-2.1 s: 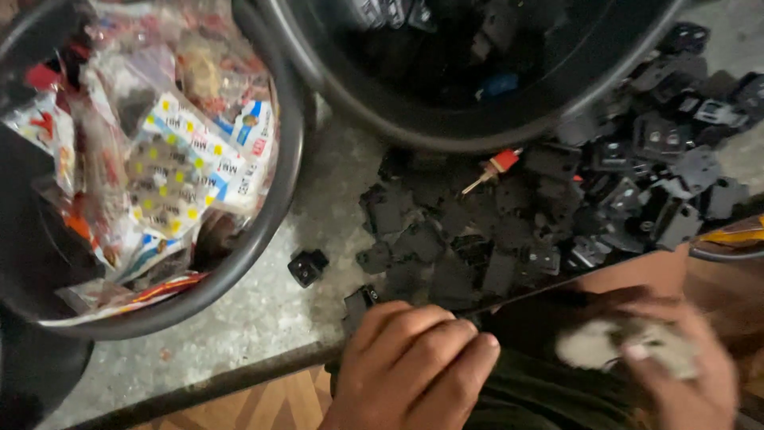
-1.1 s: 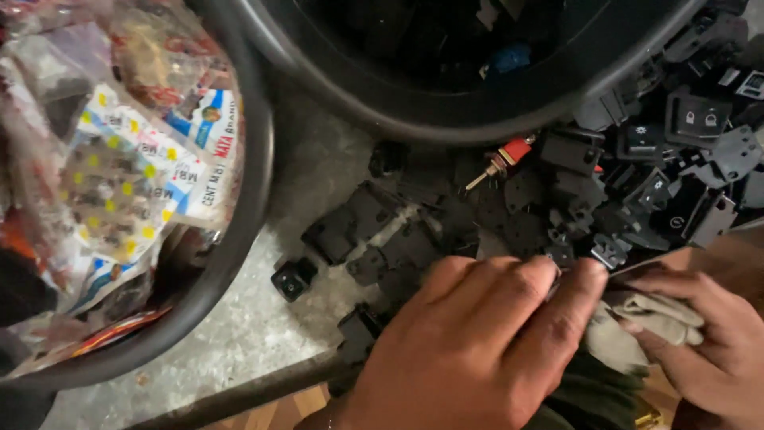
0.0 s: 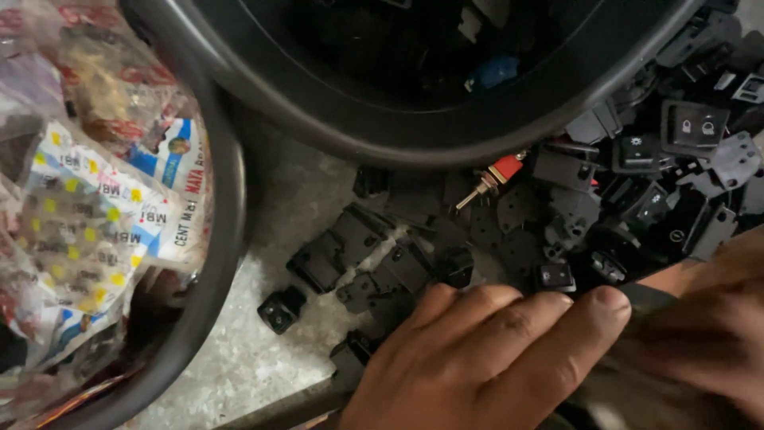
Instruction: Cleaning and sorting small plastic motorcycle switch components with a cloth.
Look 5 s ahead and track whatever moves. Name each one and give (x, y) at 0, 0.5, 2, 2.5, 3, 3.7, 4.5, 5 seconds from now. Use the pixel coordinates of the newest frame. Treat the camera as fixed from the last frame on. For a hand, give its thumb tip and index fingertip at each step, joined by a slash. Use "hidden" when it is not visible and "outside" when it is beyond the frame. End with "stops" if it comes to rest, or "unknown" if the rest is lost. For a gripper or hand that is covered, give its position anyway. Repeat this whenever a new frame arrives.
beige cleaning cloth: (651, 388) (675, 343) hidden hidden (645, 373) (647, 362) (651, 354) (651, 379)
left hand: (566, 423)/(578, 308) (582, 419)/(589, 311) (570, 414)/(585, 375) (575, 389)/(590, 366) (583, 395)/(599, 362) (603, 425)/(604, 380) (594, 428)/(604, 377) (591, 407)/(593, 380)
right hand: (621, 376)/(607, 344) (603, 371)/(616, 313) unknown

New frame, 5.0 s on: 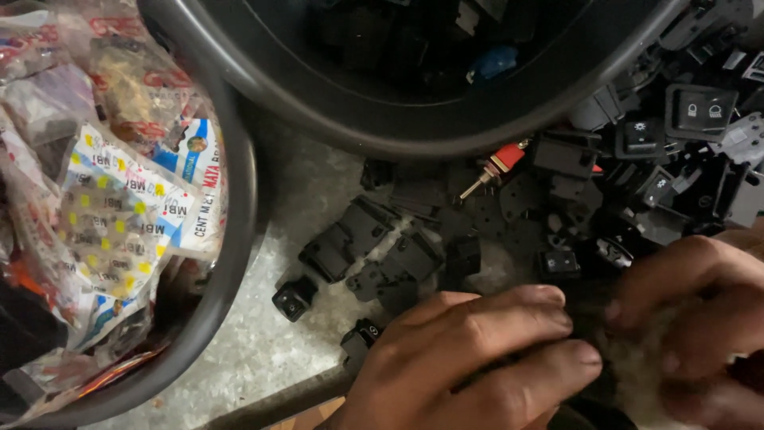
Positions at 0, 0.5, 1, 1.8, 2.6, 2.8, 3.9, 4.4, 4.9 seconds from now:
beige cleaning cloth: (645, 358) (647, 391) (662, 380) hidden hidden hidden hidden (643, 203) hidden
black plastic switch: hidden (586, 382) (610, 361) (648, 316) (674, 313) (651, 329) (684, 399) hidden hidden
left hand: (575, 382)/(575, 355) (571, 410)/(565, 346) (568, 385)/(545, 367) (546, 351)/(521, 319) (542, 350)/(532, 318) (552, 349)/(528, 322) outside/(626, 424) unknown
right hand: (651, 387)/(680, 351) (573, 404)/(593, 332) (600, 405)/(614, 337) (618, 316)/(649, 291) (623, 299)/(641, 272) (613, 310)/(618, 281) (634, 394)/(635, 317) (595, 261)/(727, 39) unknown

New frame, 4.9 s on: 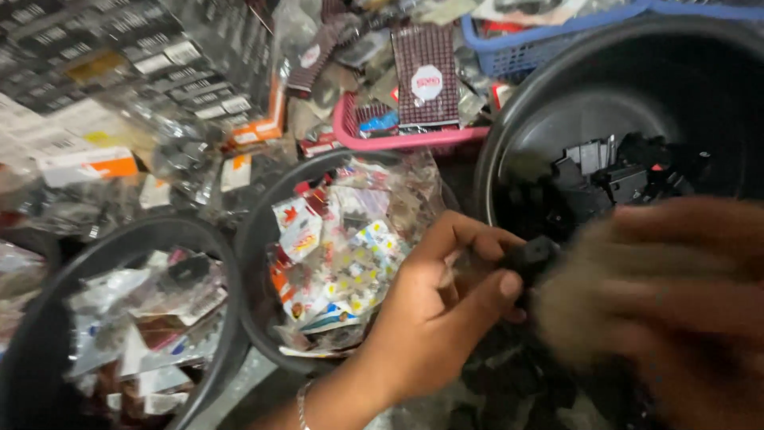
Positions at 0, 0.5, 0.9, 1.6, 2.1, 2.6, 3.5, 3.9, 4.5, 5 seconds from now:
beige cleaning cloth: (609, 293) (553, 295) (674, 292) outside (755, 209) (715, 243) (711, 239) (686, 245) outside (723, 222)
black plastic switch: (534, 259) (516, 311) (580, 262) (664, 187) (648, 196) (674, 219) hidden hidden (661, 198) (647, 184)
left hand: (510, 276)/(497, 255) (533, 333)/(518, 309) (578, 292)/(560, 261) (643, 201)/(656, 164) (618, 176)/(642, 187) (672, 202)/(650, 228) (670, 222)/(654, 215) (643, 220)/(639, 211) (630, 219)/(643, 178) (617, 196)/(654, 179)
right hand: (638, 331)/(660, 258) (536, 331)/(536, 281) (627, 305)/(642, 239) outside (726, 229)/(749, 139) (671, 255)/(675, 184) (657, 249)/(674, 181) (671, 229)/(659, 215) (763, 182)/(751, 144) (671, 219)/(669, 180)

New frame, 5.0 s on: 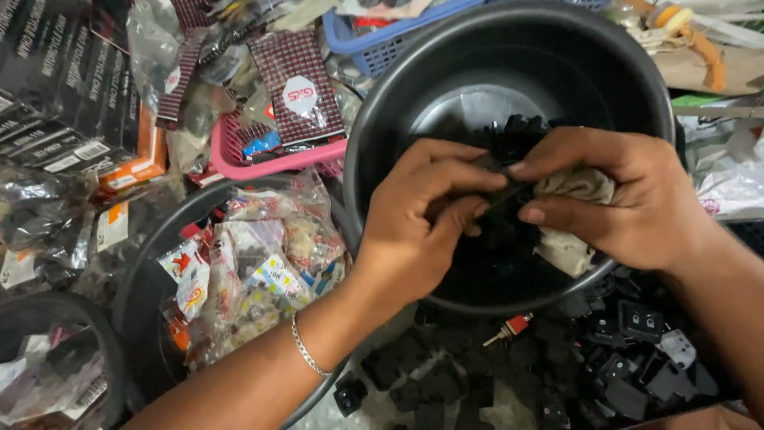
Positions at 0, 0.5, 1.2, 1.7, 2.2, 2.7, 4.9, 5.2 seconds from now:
beige cleaning cloth: (573, 215) (576, 179) (537, 224) (529, 222) (642, 272) (743, 317) (604, 336) (612, 382)
small black button switch: (349, 394) (349, 394) hidden hidden hidden (346, 427) (478, 352) (486, 356)
left hand: (474, 204)/(498, 186) (475, 208)/(498, 182) outside/(369, 416) (371, 400)/(385, 353) (385, 412)/(395, 404) outside/(381, 426) (465, 363)/(485, 346) (476, 370)/(494, 355)
right hand: (531, 217)/(523, 179) (549, 184)/(552, 142) (505, 237)/(491, 186) (499, 246)/(487, 190) unknown

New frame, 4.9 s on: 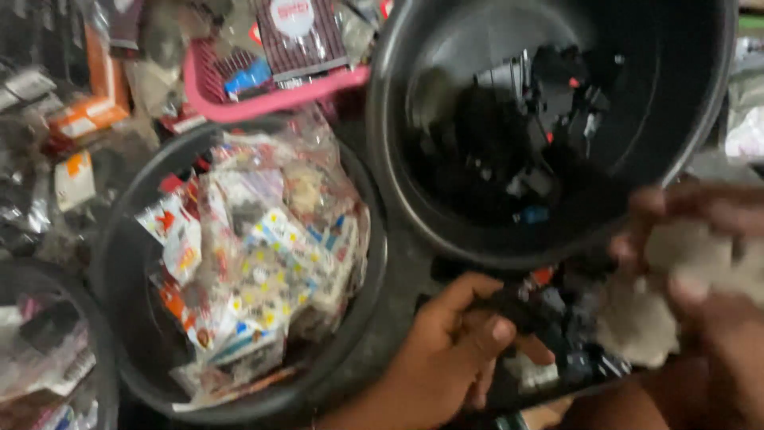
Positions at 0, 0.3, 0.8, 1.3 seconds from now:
beige cleaning cloth: (668, 287) (684, 337) (563, 314) (605, 376)
left hand: (502, 322)/(516, 302) (516, 330)/(529, 311) (529, 368)/(541, 336) (512, 323)/(519, 331)
right hand: (673, 264)/(702, 202) (592, 354)/(586, 269) (537, 373)/(505, 307) (563, 366)/(544, 306)

